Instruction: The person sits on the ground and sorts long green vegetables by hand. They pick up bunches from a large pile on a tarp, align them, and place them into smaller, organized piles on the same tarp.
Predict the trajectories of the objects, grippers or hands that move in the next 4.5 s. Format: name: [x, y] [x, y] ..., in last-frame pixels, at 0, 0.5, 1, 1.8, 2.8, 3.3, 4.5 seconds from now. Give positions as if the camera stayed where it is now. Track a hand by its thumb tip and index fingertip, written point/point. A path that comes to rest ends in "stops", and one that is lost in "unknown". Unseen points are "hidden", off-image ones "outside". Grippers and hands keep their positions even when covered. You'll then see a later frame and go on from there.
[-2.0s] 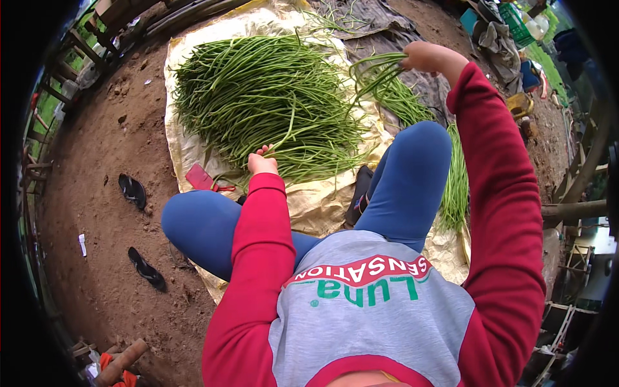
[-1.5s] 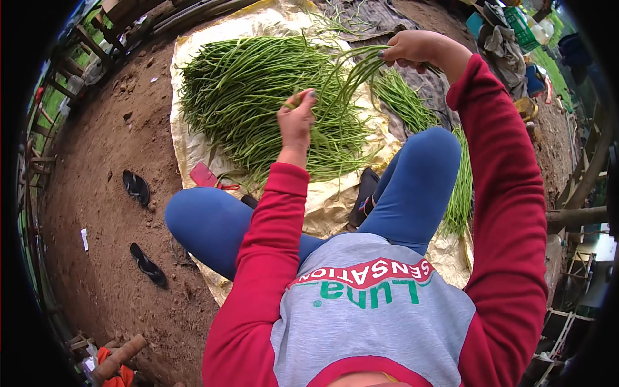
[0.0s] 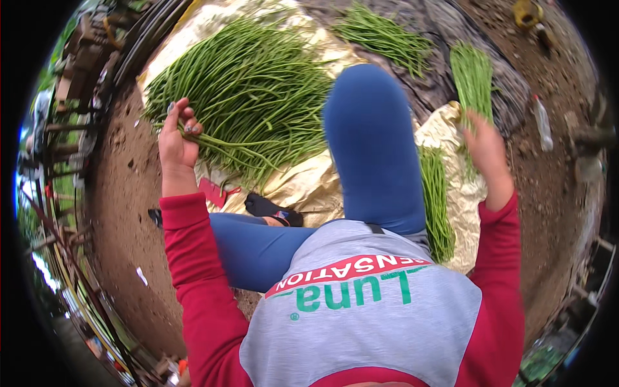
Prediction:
few green bean pods: [221, 144] [209, 148] [217, 129] [331, 27] hidden hidden hidden
left hand: [171, 105]/[185, 100] [175, 111]/[186, 107] [189, 105]/[200, 96] [177, 105]/[192, 104] [160, 152]/[163, 143] [159, 154]/[162, 146] [203, 120]/[207, 111]
right hand: [464, 126]/[467, 112] [316, 111]/[316, 112] [213, 112]/[213, 113] [344, 30]/[341, 26] [288, 146]/[287, 144] [267, 70]/[260, 74] [261, 6]/[268, 5]

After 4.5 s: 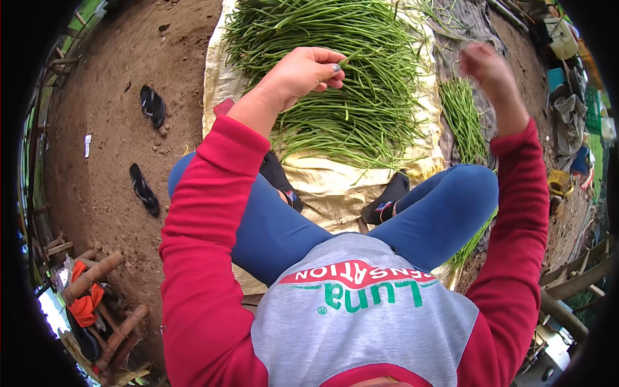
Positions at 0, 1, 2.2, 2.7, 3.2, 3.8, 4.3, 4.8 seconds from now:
thick bunch of long green beans: hidden hidden [332, 138] [336, 146] [331, 131] [410, 94] [466, 88] [370, 82]
left hand: [338, 67]/[345, 63] [339, 68]/[334, 58] [295, 101]/[293, 88] [319, 166]/[321, 167] [321, 141]/[316, 136] [325, 102]/[329, 107] [413, 95]/[400, 78] [388, 70]/[381, 57]
right hand: [466, 49]/[466, 52] [448, 111]/[456, 101] [326, 149]/[324, 124] [331, 153]/[330, 142] [333, 143]/[336, 128] [412, 109]/[405, 99] [460, 95]/[454, 84] [351, 97]/[354, 78]

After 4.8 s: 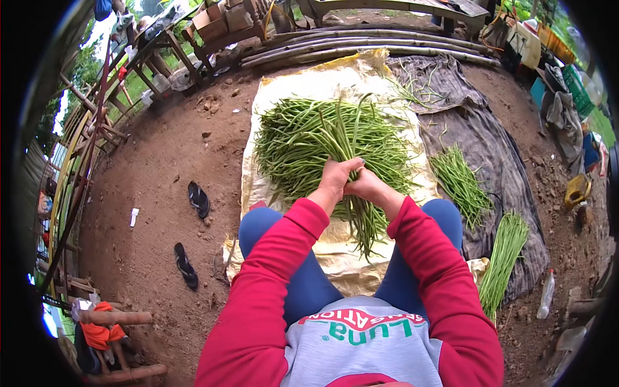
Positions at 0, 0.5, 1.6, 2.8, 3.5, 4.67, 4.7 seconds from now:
thick bunch of long green beans: [352, 174] [345, 182] [344, 166] [335, 169] [343, 166] [338, 173] [338, 173]
left hand: [362, 162]/[357, 154] [359, 169]/[352, 159] [352, 160]/[353, 151] [330, 139]/[328, 127] [329, 136]/[326, 135] [307, 130]/[304, 129] [315, 133]/[312, 131]
right hand: [340, 188]/[343, 174] [351, 155]/[356, 151] [361, 152]/[366, 139] [340, 152]/[333, 154] [348, 148]/[345, 144] [374, 136]/[376, 132] [372, 137]/[375, 133]

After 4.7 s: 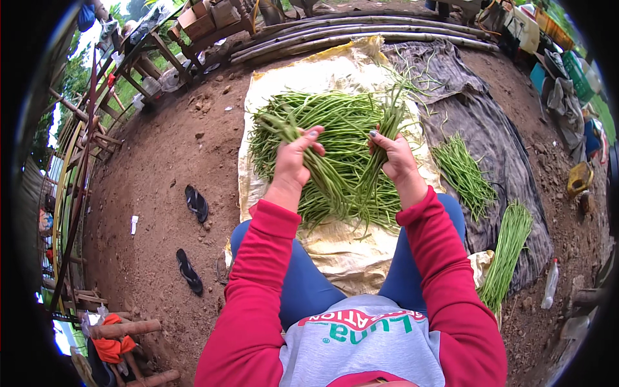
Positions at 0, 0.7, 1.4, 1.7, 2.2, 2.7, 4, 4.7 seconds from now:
thick bunch of long green beans: [339, 174] [311, 178] [311, 182] [313, 170] [353, 177] [358, 174] [360, 175] [348, 175]
left hand: [312, 132]/[308, 130] [287, 129]/[280, 128] [308, 146]/[307, 141] [315, 138]/[320, 134] [353, 153]/[351, 150] [352, 148]/[352, 147] [371, 169]/[369, 156] [347, 148]/[345, 143]
right hand: [374, 134]/[376, 128] [401, 134]/[405, 134] [409, 50]/[411, 53] [406, 66]/[399, 79] [361, 151]/[362, 148] [366, 149]/[371, 143] [390, 138]/[368, 144] [362, 153]/[357, 159]

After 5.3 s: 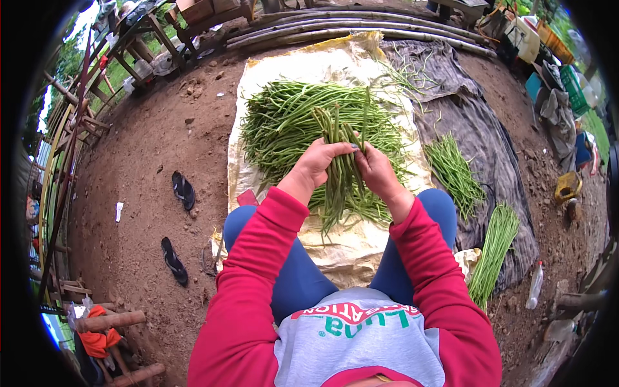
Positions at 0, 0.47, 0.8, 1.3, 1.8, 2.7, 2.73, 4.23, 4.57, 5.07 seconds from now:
thick bunch of long green beans: [342, 166] [340, 161] [333, 154] [346, 181] [349, 167] [266, 78] [260, 86] [338, 153] [374, 105] [344, 75]
left hand: [351, 145]/[354, 138] [344, 133]/[352, 132] [331, 127]/[339, 124] [369, 157]/[368, 138] [355, 141]/[355, 130] outside outside [318, 54]/[320, 62] outside outside
right hand: [355, 151]/[352, 146] [358, 161]/[351, 141] [363, 174]/[364, 148] [322, 159]/[310, 143] [342, 142]/[355, 97] [337, 218]/[337, 208] [340, 224]/[340, 217] [386, 142]/[345, 163] [393, 140]/[349, 148] [420, 164]/[367, 173]

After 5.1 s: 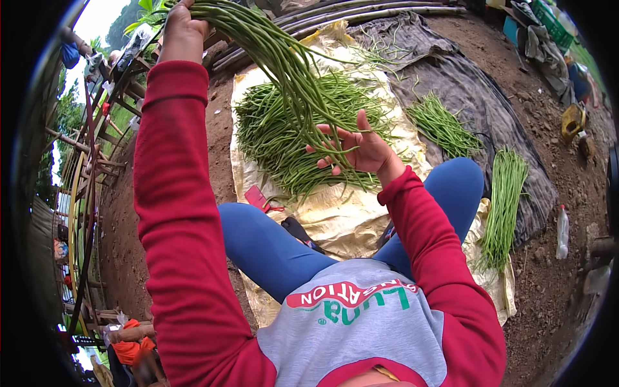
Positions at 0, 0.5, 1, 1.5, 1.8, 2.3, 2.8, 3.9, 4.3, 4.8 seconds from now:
thick bunch of long green beans: [279, 58] [283, 69] [266, 61] [259, 63] [257, 68] [265, 72] [304, 58] [281, 75] [325, 122] [324, 141]
left hand: outside [198, 7]/[202, 7] [193, 9]/[196, 10] [192, 4]/[196, 5] [198, 7]/[201, 7] [223, 4]/[228, 5] outside [199, 35]/[203, 37] [268, 134]/[272, 134] [290, 169]/[295, 168]
right hand: [368, 108]/[322, 127] [352, 146]/[325, 136] [341, 135]/[337, 124] [313, 151]/[313, 147] [319, 152]/[315, 144] [373, 140]/[368, 133] [346, 53]/[313, 77] [362, 141]/[356, 143] [384, 100]/[396, 105] [365, 93]/[377, 92]

